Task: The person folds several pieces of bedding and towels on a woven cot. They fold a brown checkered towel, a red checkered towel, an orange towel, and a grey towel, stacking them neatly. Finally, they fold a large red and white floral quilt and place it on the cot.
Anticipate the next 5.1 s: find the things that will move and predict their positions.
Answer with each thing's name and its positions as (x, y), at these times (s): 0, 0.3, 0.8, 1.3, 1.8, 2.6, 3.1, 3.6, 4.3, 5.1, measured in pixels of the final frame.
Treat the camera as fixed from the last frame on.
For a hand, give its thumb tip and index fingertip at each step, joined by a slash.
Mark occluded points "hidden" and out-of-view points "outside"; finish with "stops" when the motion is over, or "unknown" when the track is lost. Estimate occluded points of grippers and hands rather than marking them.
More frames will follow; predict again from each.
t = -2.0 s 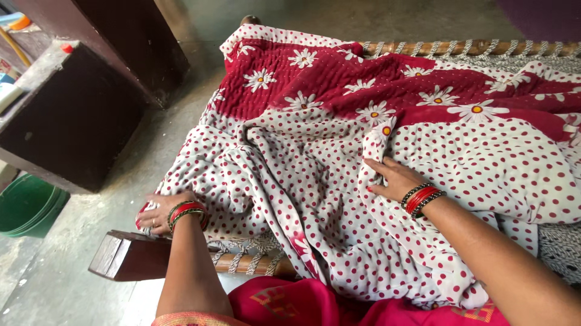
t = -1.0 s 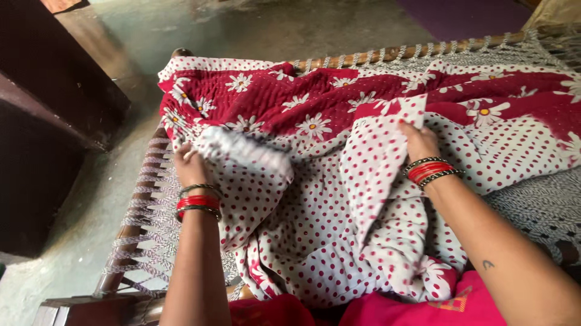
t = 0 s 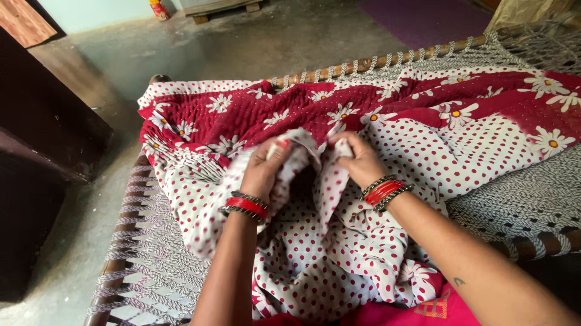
red and white floral polka-dot quilt: (322, 168) (325, 166) (333, 167) (341, 163) (348, 167) (333, 149) (356, 147) (347, 155) (349, 149) (348, 150)
left hand: (279, 150)/(285, 145) (275, 144)/(276, 138) (334, 197)/(334, 177) (242, 164)/(230, 145) (180, 197)/(172, 189) (153, 199)/(140, 176) (348, 198)/(332, 148) (315, 172)/(320, 159) (316, 171)/(327, 179) (281, 159)/(287, 165)
right hand: (340, 163)/(333, 137) (340, 178)/(329, 175) (334, 148)/(332, 159) (448, 69)/(453, 68) outside (559, 117)/(566, 122) (342, 170)/(339, 162) (354, 191)/(338, 161) (331, 189)/(344, 154) (332, 182)/(318, 166)

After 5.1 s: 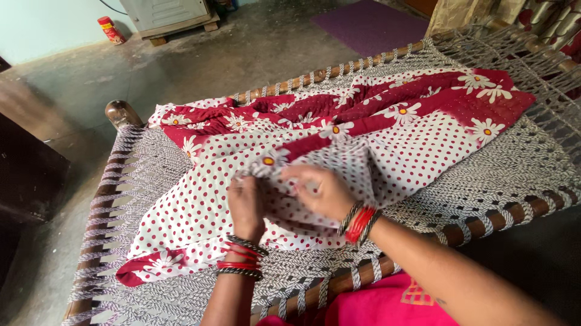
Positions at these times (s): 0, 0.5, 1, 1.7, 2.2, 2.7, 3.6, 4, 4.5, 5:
red and white floral polka-dot quilt: (313, 158) (308, 165) (305, 167) (304, 168) (303, 168) (290, 162) (258, 104) (299, 168) (303, 177) (285, 194)
left hand: (251, 174)/(258, 179) (236, 212)/(257, 205) (252, 250)/(272, 235) (226, 233)/(245, 217) (217, 224)/(234, 211) (172, 182)/(170, 166) outside (303, 219)/(283, 170) (278, 222)/(275, 207) (130, 210)/(114, 201)
right hand: (302, 191)/(286, 177) (352, 183)/(332, 169) (350, 156)/(317, 138) (337, 173)/(328, 153) (339, 182)/(330, 168) (390, 99)/(384, 82) (372, 47)/(366, 36) (289, 188)/(287, 175) (336, 191)/(341, 190) (311, 206)/(301, 183)

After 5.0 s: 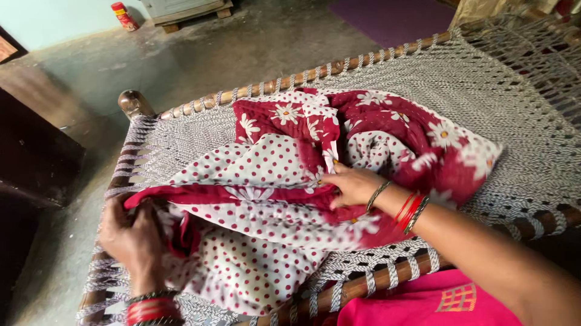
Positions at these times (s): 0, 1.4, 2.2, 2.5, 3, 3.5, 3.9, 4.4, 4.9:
left hand: (148, 201)/(132, 192) (169, 206)/(156, 203) (176, 176)/(161, 173) (230, 176)/(214, 150) (310, 194)/(304, 169) (277, 191)/(273, 169) (283, 188)/(269, 172) (285, 198)/(279, 171) (288, 218)/(289, 200)
right hand: (330, 203)/(320, 179) (338, 177)/(337, 148) (399, 184)/(394, 156) (371, 178)/(365, 149) (347, 211)/(336, 169) (382, 236)/(387, 233) (388, 170)/(390, 141) (381, 121)/(381, 115) (318, 144)/(317, 132)

